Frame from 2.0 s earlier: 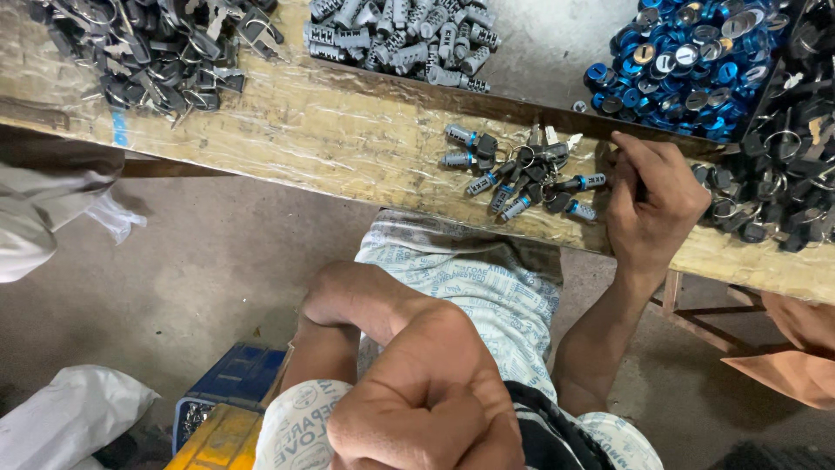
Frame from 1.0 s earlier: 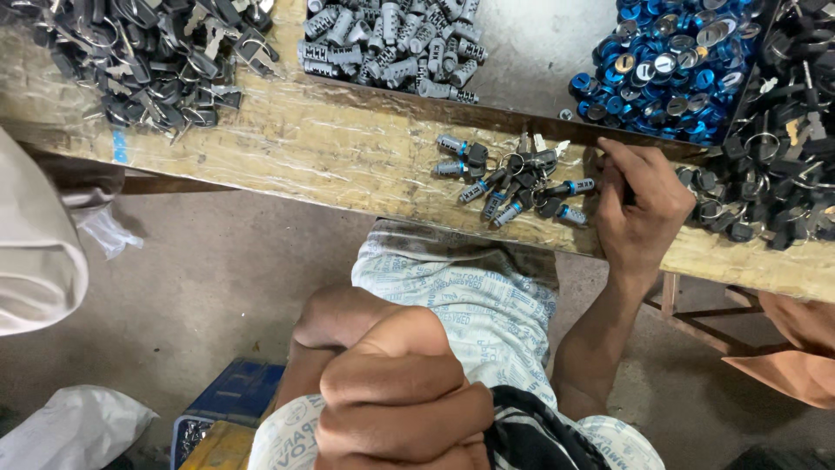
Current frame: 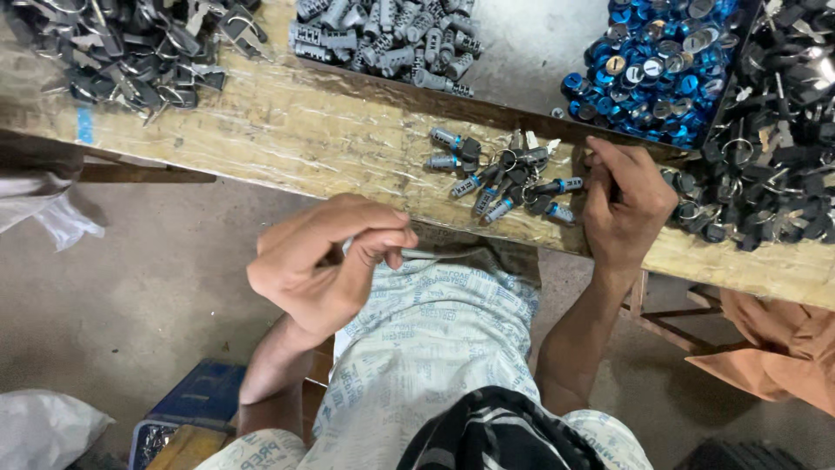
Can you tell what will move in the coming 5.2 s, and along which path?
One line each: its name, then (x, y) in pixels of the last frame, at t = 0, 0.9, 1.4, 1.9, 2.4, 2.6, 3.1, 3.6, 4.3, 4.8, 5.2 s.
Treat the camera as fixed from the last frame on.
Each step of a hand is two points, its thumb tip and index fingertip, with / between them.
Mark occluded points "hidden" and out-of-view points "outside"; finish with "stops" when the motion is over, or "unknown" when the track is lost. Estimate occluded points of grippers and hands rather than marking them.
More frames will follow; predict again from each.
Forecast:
left hand: (406, 221)/(409, 214) (324, 206)/(310, 226) (306, 112)/(314, 103) (334, 135)/(332, 140) (344, 128)/(356, 125) (405, 108)/(422, 116) (373, 0)/(388, 9) outside outside outside outside
right hand: (603, 165)/(596, 143) (590, 80)/(585, 47) outside outside outside (462, 95)/(463, 84) outside outside outside outside outside

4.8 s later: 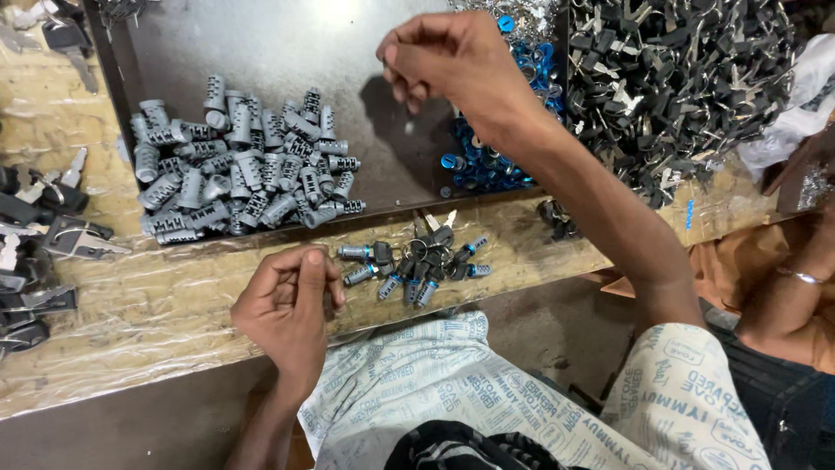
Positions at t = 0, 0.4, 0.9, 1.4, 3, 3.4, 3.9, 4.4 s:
tiny metal lock shutter: hidden hidden hidden (424, 249) hidden (378, 247) (420, 248) (419, 249)
left hand: (309, 255)/(318, 252) (268, 219)/(279, 218) (310, 235)/(320, 233) (413, 252)/(409, 246) (271, 210)/(287, 210) (359, 245)/(375, 243) (403, 252)/(415, 249) (404, 252)/(409, 244)
right hand: (393, 55)/(387, 59) outside (375, 104)/(376, 115) (431, 242)/(435, 236) (243, 5)/outside (375, 246)/(391, 236) (431, 248)/(450, 244) (422, 255)/(439, 226)

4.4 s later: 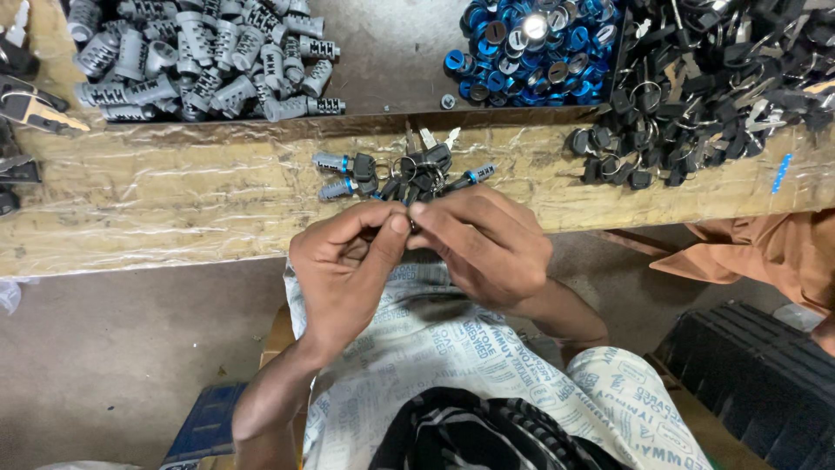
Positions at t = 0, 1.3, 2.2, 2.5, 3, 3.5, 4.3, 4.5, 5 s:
grey lock cylinder: hidden hidden (333, 7) (363, 181) (396, 204) (382, 186) (203, 110) stops
tiny metal lock shutter: (410, 222) (414, 255) hidden hidden (381, 194) hidden hidden hidden hidden
left hand: (398, 222)/(405, 214) (409, 256)/(411, 248) (273, 163)/(288, 173) (335, 179)/(349, 190) (376, 200)/(371, 213) (389, 203)/(368, 168) (201, 112)/(188, 94) (202, 113)/(187, 92) (196, 108)/(187, 93)
right hand: (411, 229)/(425, 203) (419, 261)/(422, 247) (340, 37)/outside (367, 187)/(365, 160) (402, 215)/(405, 185) (377, 209)/(392, 173) outside outside outside

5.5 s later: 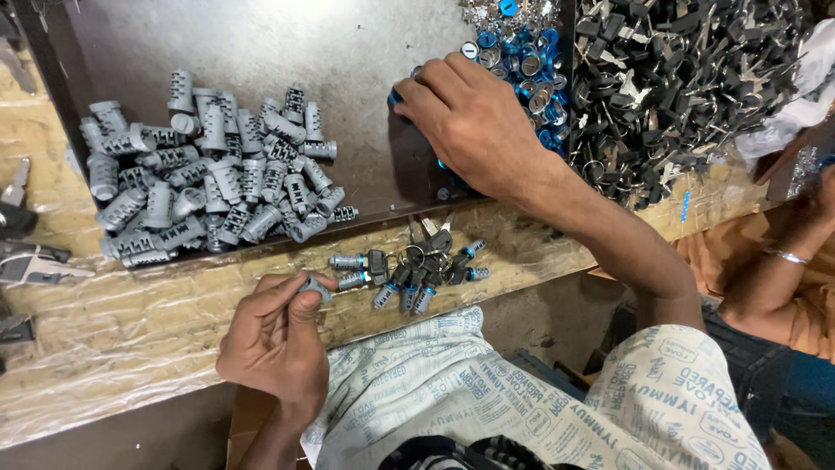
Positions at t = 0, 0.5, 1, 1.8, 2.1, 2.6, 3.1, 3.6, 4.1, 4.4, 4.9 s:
bunch of keys with lock cylinders: (415, 268) (415, 268) (415, 268) (415, 268) (415, 268) (395, 263) (413, 280) (407, 285) (393, 280) (387, 262) (395, 255)
grey lock cylinder: (317, 289) (394, 317) (366, 311) (455, 369) (438, 349) (336, 283) (361, 303) (378, 306) (381, 287) (365, 254) hidden
blue metal lock cap: (395, 98) (404, 116) (412, 135) (432, 289) (439, 345) (340, 280) (364, 300) (382, 302) (385, 285) (367, 252) hidden
left hand: (311, 287)/(301, 276) (390, 316)/(383, 306) (365, 310)/(355, 299) (453, 369)/(446, 344) (459, 332)/(458, 316) (345, 279)/(337, 265) (370, 300)/(363, 287) (387, 305)/(384, 290) (369, 284)/(376, 270) (348, 268)/(363, 238) (278, 269)/(264, 247)
right hand: (411, 115)/(408, 99) (439, 168)/(461, 179) (424, 142)/(424, 124) (460, 390)/(469, 357) (460, 356)/(455, 340) (431, 260)/(440, 231) (467, 285)/(466, 269) (454, 319)/(447, 302) (409, 284)/(409, 279) (410, 221)/(398, 219) outside

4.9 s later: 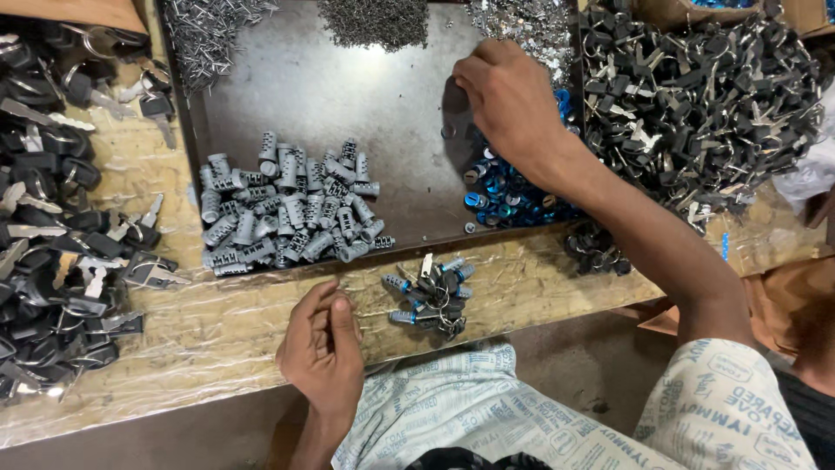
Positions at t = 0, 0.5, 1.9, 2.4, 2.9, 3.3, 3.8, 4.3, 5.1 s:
tiny metal lock shutter: hidden hidden hidden (475, 330) (473, 319) hidden hidden hidden (436, 297)
left hand: (341, 302)/(330, 282) (379, 311)/(379, 296) (336, 297)/(339, 286) (458, 330)/(463, 322) (472, 325)/(467, 320) (386, 290)/(393, 284) (375, 272)/(378, 269) (368, 278)/(375, 278) (424, 297)/(437, 293)
right hand: (468, 80)/(465, 72) (496, 147)/(491, 140) (449, 123)/(443, 114) (494, 335)/(479, 329) (482, 322)/(474, 312) (393, 129)/(391, 122) (326, 53)/(304, 51) (331, 77)/(317, 71) (440, 302)/(454, 294)

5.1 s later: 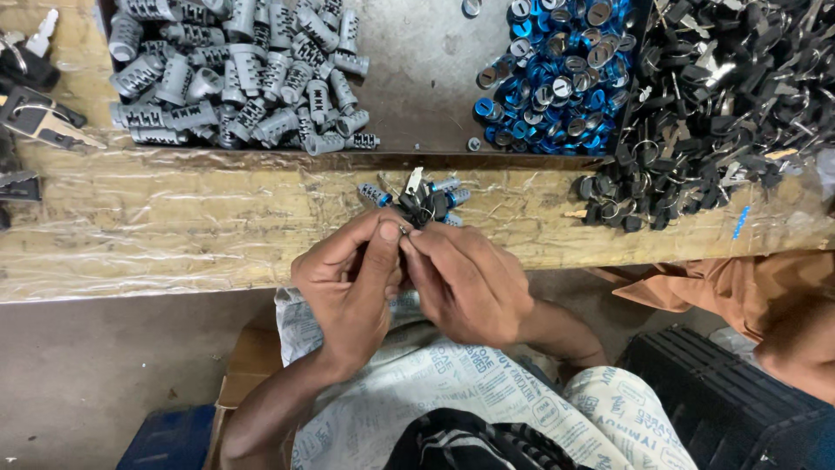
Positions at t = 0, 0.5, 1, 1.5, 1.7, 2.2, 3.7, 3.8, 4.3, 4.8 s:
blue and silver lock cap: (471, 7) (471, 7) (471, 7) (471, 7) (471, 7) (471, 7) (471, 7) (471, 7) (471, 7) outside
grey lock cylinder: hidden hidden hidden hidden hidden hidden (426, 221) (421, 217) (383, 202) (305, 169)
tiny metal lock shutter: (403, 231) (392, 213) (333, 186) hidden hidden hidden (415, 213) (413, 208) hidden hidden
left hand: (389, 229)/(406, 226) (389, 216)/(401, 211) (330, 197)/(341, 196) (281, 159)/(287, 172) (289, 147)/(294, 162) (282, 152)/(299, 162) (405, 223)/(398, 232) (401, 217)/(390, 226) (390, 218)/(373, 196) (303, 164)/(298, 149)
right hand: (407, 237)/(423, 231) (389, 234)/(395, 205) (336, 208)/(323, 182) outside outside unknown

